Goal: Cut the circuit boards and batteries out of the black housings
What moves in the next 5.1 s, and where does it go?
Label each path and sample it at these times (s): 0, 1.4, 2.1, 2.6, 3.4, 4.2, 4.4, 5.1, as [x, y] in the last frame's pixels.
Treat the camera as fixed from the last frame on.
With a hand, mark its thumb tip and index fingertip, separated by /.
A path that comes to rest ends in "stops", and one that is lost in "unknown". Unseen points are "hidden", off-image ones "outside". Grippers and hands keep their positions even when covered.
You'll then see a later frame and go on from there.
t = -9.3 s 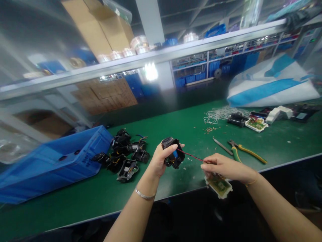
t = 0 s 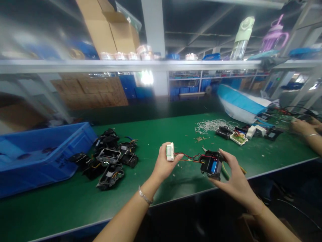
black plastic housing: [212, 165] [204, 165] stops
circuit board in white cover: [170, 152] [177, 166] stops
green and yellow cutting pliers: [241, 169] [235, 170] [206, 198] [201, 196] [203, 195] [203, 195] [203, 195] [201, 191]
left hand: [181, 155]/[172, 145] [191, 178]/[189, 176] [185, 175]/[189, 170] [185, 177]/[189, 170] [184, 180]/[189, 172] [185, 180]/[189, 172] [185, 180]/[189, 171] [190, 181]/[186, 176]
right hand: [213, 176]/[221, 151] [242, 172]/[231, 164] [210, 208]/[200, 190] [206, 204]/[196, 190] [203, 197]/[196, 193] [201, 194]/[196, 190] [201, 194]/[196, 187] [199, 194]/[196, 184]

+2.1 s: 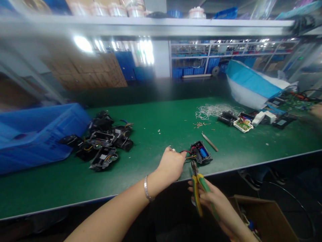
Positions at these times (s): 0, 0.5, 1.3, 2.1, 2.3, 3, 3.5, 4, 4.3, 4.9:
green and yellow cutting pliers: [199, 186] [194, 184] [196, 183] [196, 182] [196, 182] [194, 179] stops
left hand: [179, 162]/[184, 157] [179, 164]/[184, 157] [178, 166]/[183, 159] [178, 167]/[184, 158] [178, 167]/[184, 158] [183, 168]/[180, 163] [183, 161]/[181, 165] stops
right hand: [202, 196]/[194, 177] [198, 191]/[190, 177] [195, 185]/[189, 180] [194, 181]/[189, 176] [195, 181]/[190, 174] [192, 181]/[191, 170] stops

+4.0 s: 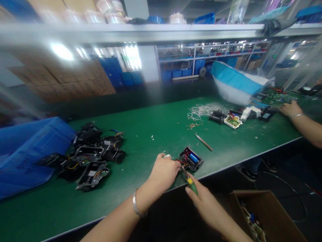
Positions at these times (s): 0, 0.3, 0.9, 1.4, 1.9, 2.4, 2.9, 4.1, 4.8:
black plastic housing: [191, 160] [191, 160] [191, 160] [191, 160] [191, 160] [192, 159] [183, 143] stops
circuit board in white cover: [168, 157] [168, 157] [167, 157] [166, 157] [165, 157] [165, 169] [165, 167] [161, 151] [160, 152]
green and yellow cutting pliers: [191, 183] [191, 183] [192, 184] [228, 160] [235, 147] stops
thin metal prying tool: [204, 143] [204, 143] [204, 143] [204, 143] [204, 143] [204, 143] [204, 143] [172, 160] [170, 160]
left hand: [180, 166]/[177, 172] [180, 167]/[177, 173] [178, 167]/[175, 172] [175, 172]/[175, 166] [175, 176]/[174, 165] [164, 181]/[171, 161] [171, 177]/[161, 157] [163, 157]/[159, 151] [162, 158]/[158, 154]
right hand: [189, 188]/[187, 172] [189, 187]/[186, 172] [189, 186]/[187, 174] [224, 165]/[225, 151] [213, 151]/[212, 139] [194, 165]/[194, 149] [209, 146]/[208, 139] [175, 163]/[170, 156] [172, 162]/[169, 157]

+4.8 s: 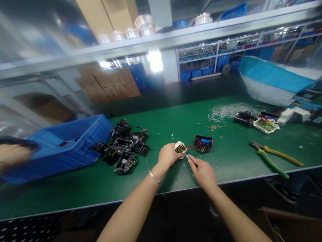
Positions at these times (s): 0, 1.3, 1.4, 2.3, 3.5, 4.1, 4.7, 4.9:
circuit board in white cover: [180, 149] [186, 149] [185, 149] [182, 153] [187, 154] [189, 154] [186, 150] [183, 148]
thin metal prying tool: [190, 159] [191, 157] [191, 157] [229, 148] [231, 148] [232, 148] [243, 155] [243, 155]
left hand: [182, 155]/[178, 151] [185, 156]/[181, 152] [185, 156]/[180, 152] [182, 157]/[185, 150] [184, 161]/[192, 153] [186, 163]/[191, 157] [182, 141]/[182, 137] [205, 158]/[206, 158]
right hand: [191, 161]/[188, 156] [192, 159]/[189, 156] [191, 160]/[188, 156] [228, 150]/[226, 145] [227, 150]/[225, 147] [228, 150]/[224, 147] [230, 149]/[229, 141] [218, 159]/[215, 149]

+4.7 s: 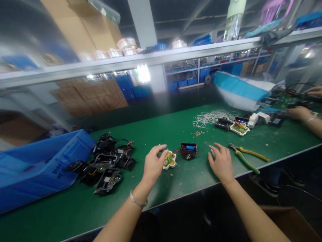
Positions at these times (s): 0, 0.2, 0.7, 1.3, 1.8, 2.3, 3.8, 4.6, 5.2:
black plastic housing: [189, 151] [189, 151] [189, 151] [187, 151] [188, 147] [163, 153] [173, 158] [171, 158] [175, 159]
circuit board in white cover: [169, 160] [164, 159] [164, 159] [159, 162] [163, 182] [160, 193] [192, 181] [195, 185] [196, 184]
left hand: [167, 152]/[167, 147] [188, 166]/[189, 166] [183, 162]/[183, 149] [182, 164]/[180, 161] [178, 163]/[177, 154] [174, 165]/[166, 144] [169, 148]/[175, 148] [165, 146]/[174, 146] [171, 151]/[176, 146]
right hand: [211, 154]/[210, 147] [200, 165]/[197, 156] [209, 147]/[206, 145] [189, 157]/[189, 142] [189, 152]/[192, 141] [181, 162]/[184, 149] [186, 158]/[184, 151] [185, 167]/[183, 178] [186, 164]/[187, 154]

